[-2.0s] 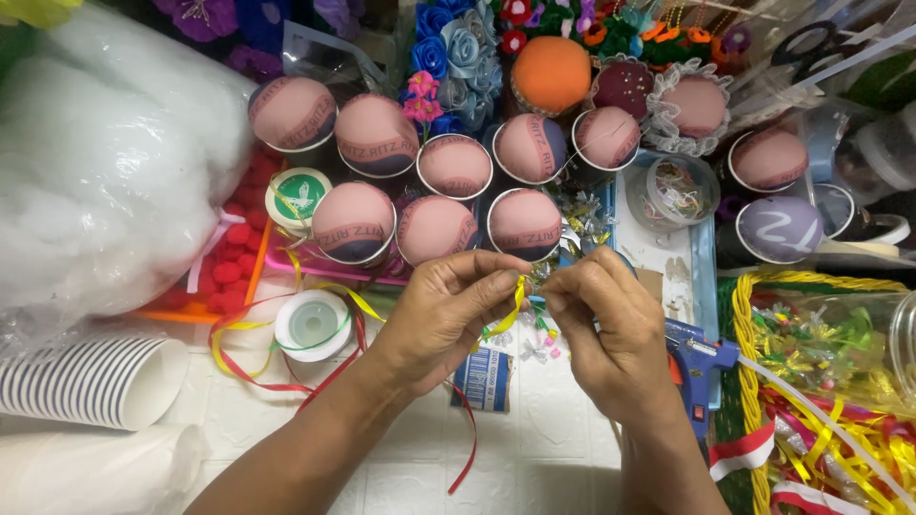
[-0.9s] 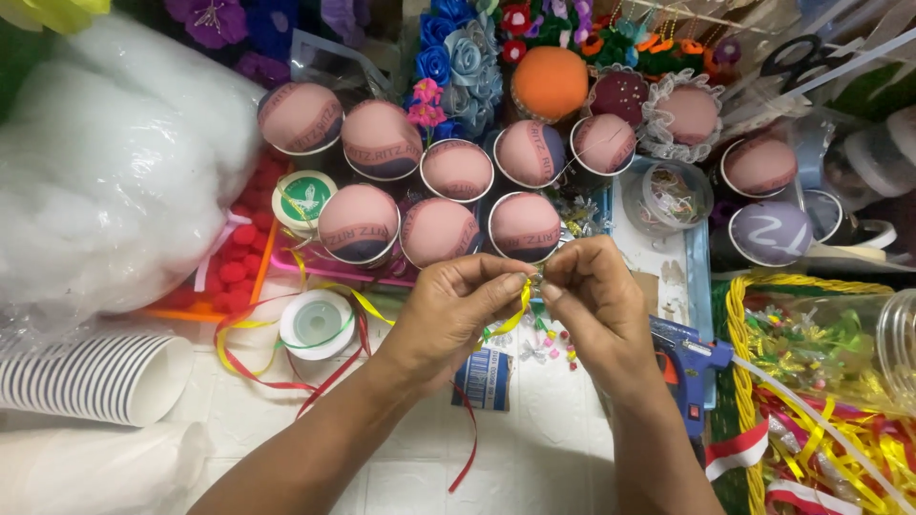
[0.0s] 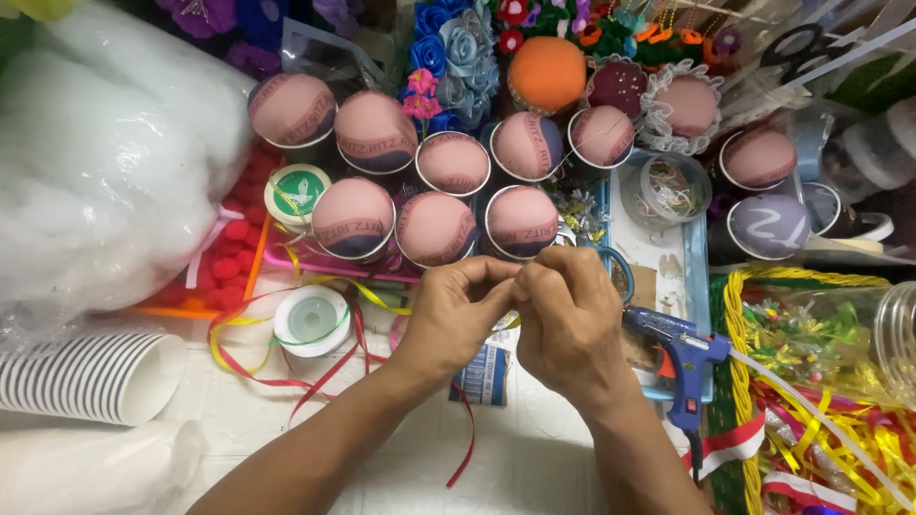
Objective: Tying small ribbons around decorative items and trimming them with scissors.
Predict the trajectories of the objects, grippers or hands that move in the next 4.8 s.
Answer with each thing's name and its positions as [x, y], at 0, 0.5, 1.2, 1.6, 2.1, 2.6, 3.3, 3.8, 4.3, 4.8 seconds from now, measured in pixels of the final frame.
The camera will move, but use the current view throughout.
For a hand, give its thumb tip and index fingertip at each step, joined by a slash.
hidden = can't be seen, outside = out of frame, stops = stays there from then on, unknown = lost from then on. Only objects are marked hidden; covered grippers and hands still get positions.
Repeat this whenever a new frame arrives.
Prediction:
thin yellow ribbon: [507, 320] [501, 322] [507, 313] [498, 297] [497, 295] [502, 302] [506, 302] [511, 303] stops
sewing needle with thread: hidden hidden hidden [596, 295] [564, 294] [536, 293] [528, 293] [525, 283] [522, 273] [607, 269]
left hand: [534, 280]/[537, 270] [531, 284]/[532, 273] [519, 275]/[528, 267] [503, 259]/[513, 250] [502, 258]/[510, 249] [507, 264]/[513, 244] [505, 266]/[506, 237] [513, 278]/[505, 247] [514, 275]/[498, 269] [511, 274]/[501, 258]
right hand: [528, 273]/[519, 288] [515, 278]/[513, 289] [528, 290]/[514, 306] [624, 295]/[622, 300] [615, 323]/[599, 322] [553, 291]/[544, 301] [540, 295]/[531, 305] [538, 281]/[519, 245] [533, 263]/[512, 264] [698, 229]/[696, 234]

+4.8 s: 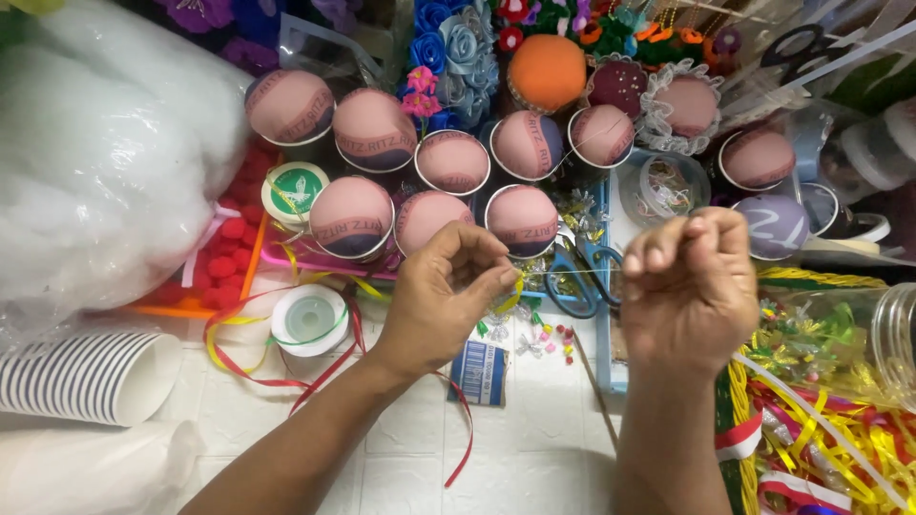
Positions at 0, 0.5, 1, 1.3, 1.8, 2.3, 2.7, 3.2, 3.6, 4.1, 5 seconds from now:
thin yellow ribbon: [511, 296] [505, 293] [512, 299] [513, 299] [514, 297] [514, 298] [517, 303] [515, 301] [517, 303] [364, 320] [492, 350]
sewing needle with thread: [608, 269] [571, 267] [531, 266] [531, 266] [530, 264] [530, 263] [533, 263] [532, 262] [539, 263] hidden hidden
left hand: [512, 273]/[501, 258] [502, 261]/[505, 238] [510, 266]/[517, 253] [509, 267]/[513, 252] [507, 265]/[512, 252] [509, 265]/[514, 251] [515, 272]/[519, 258] [511, 268]/[515, 254] [516, 270]/[515, 254] [534, 299]/[521, 277] [486, 331]/[498, 309]
right hand: [700, 229]/[698, 235] [692, 245]/[693, 252] [543, 271]/[528, 277] [545, 266]/[526, 275] [549, 262]/[526, 273] [545, 263]/[527, 272] [544, 269]/[528, 276] [551, 259]/[539, 277] [543, 263]/[529, 252] [525, 299]/[517, 316] [578, 263]/[567, 266]

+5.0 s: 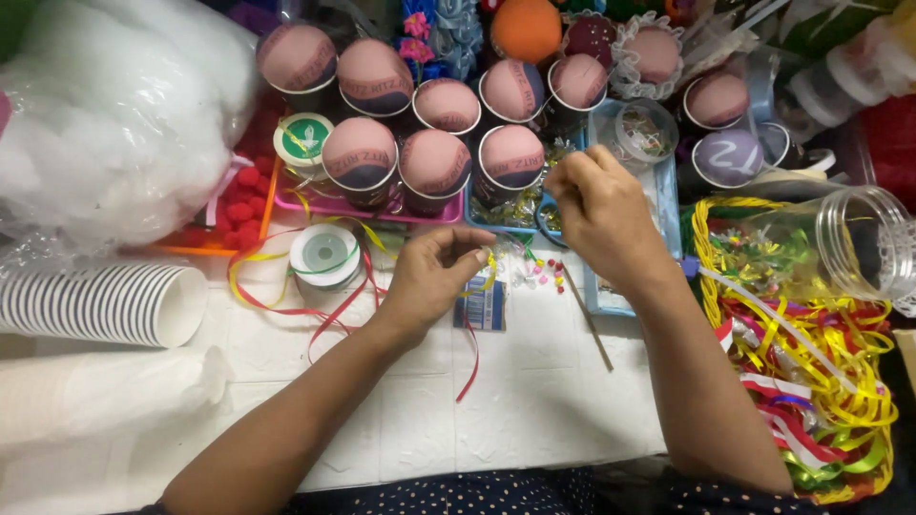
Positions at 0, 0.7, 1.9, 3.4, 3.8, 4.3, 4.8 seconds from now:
thin yellow ribbon: [491, 272] [505, 263] [499, 263] [500, 248] stops
blue and black scissors: [550, 215] hidden [553, 205] [524, 338] [517, 334] [516, 331] [532, 337]
left hand: [485, 254]/[495, 235] [517, 237]/[516, 220] [510, 239]/[512, 224] [501, 238]/[489, 220] [501, 237]/[487, 223] [499, 236]/[484, 223] [491, 231]/[478, 216]
right hand: [563, 184]/[553, 186] [526, 155]/[531, 158] [576, 219]/[571, 195] [526, 362]/[506, 374] [517, 354]/[500, 369] [514, 352]/[499, 368] [535, 360]/[514, 381]

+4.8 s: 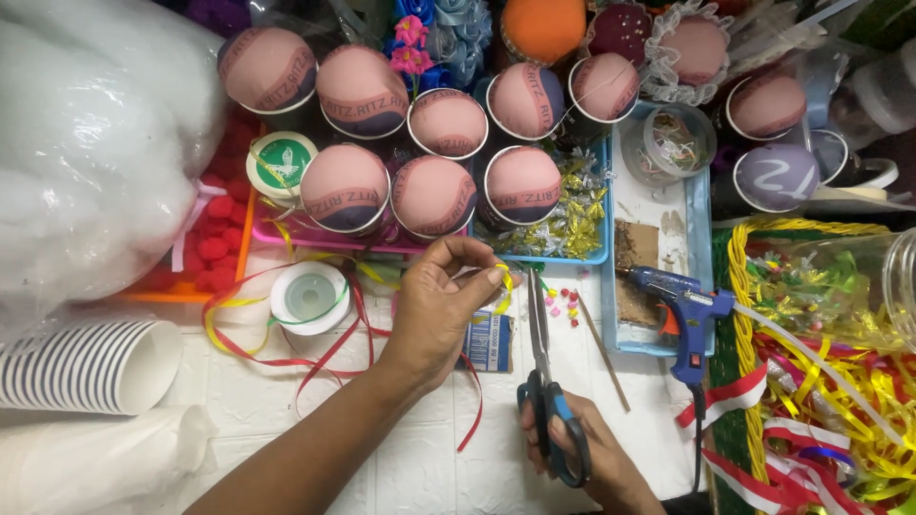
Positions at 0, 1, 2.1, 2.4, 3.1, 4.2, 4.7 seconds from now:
thin yellow ribbon: [505, 293] [403, 294] [389, 305] [389, 305] [389, 305] [386, 289] [385, 288]
blue and black scissors: [544, 381] [579, 400] [584, 395] [585, 396] [584, 388] [602, 382] [607, 382]
small yellow ribbon bud: [502, 267] [531, 317] [544, 317] [547, 328] [549, 328] [564, 324] [567, 325]
left hand: [501, 273]/[486, 256] [517, 320]/[537, 275] [547, 343]/[562, 313] [548, 346]/[564, 321] [546, 344]/[559, 323] [557, 334]/[563, 330] [562, 335]/[570, 327]
right hand: [548, 416]/[523, 429] [585, 441]/[571, 439] [614, 429]/[577, 442] [621, 434]/[580, 448] [615, 428]/[580, 438] [631, 417]/[599, 437] [636, 414]/[611, 437]

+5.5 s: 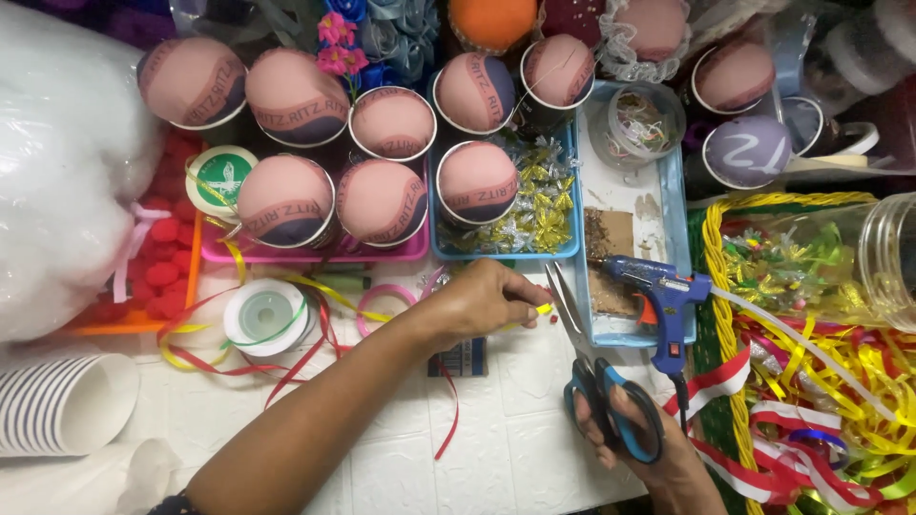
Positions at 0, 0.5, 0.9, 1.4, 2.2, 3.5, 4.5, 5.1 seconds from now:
thin yellow ribbon: [351, 305] [342, 307] [334, 316] [300, 314] [310, 311] [425, 367] stops
blue and black scissors: [593, 365] [583, 375] [586, 388] [537, 406] [525, 400] [476, 378] [549, 242] [568, 268]
small yellow ribbon bud: [544, 309] [520, 336] stops
left hand: [536, 315]/[550, 308] [512, 313]/[530, 302] [470, 323]/[488, 302] [396, 350]/[405, 349] [415, 353]/[424, 354] outside outside outside
right hand: [616, 389]/[577, 415] [613, 405]/[567, 417] [603, 406]/[563, 418] [547, 429]/[538, 419] [552, 425]/[561, 410] [515, 396]/[531, 364] [565, 237]/[597, 230] [368, 301]/[366, 297]

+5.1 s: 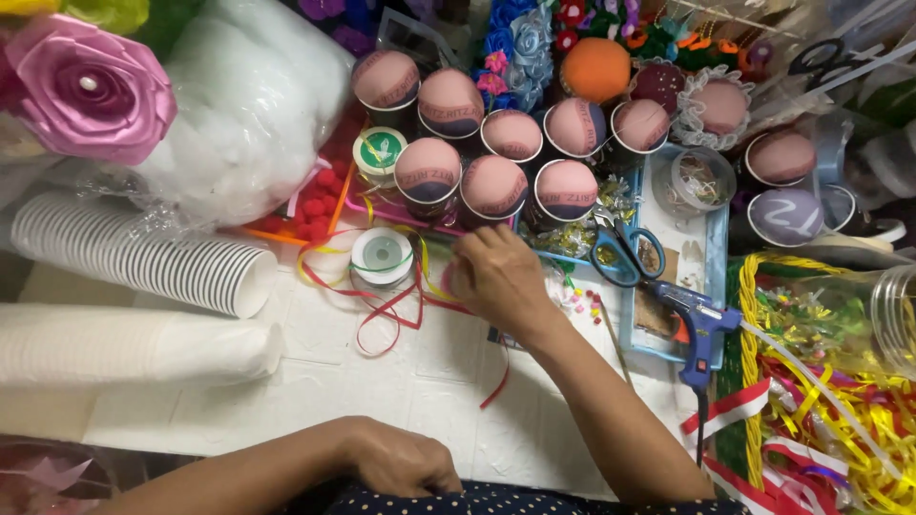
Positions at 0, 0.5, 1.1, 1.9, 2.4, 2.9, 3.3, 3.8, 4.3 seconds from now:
light green thread spool: hidden hidden [565, 269] [574, 271] [522, 255] hidden hidden hidden hidden
left hand: [434, 507]/outside [439, 504]/[449, 510] [546, 258]/[545, 220] [557, 240]/[562, 251] [512, 235]/[493, 246] [511, 223]/[514, 227] [542, 200]/[549, 198] [534, 210]/[532, 211] [531, 213]/[532, 214]
right hand: [462, 257]/[460, 255] [447, 259]/[448, 259] [582, 273]/[557, 280] [604, 293]/[590, 304] [634, 243]/[615, 233] [583, 217]/[563, 218] [611, 208]/[583, 225] [574, 217]/[564, 184] [547, 225]/[534, 204]

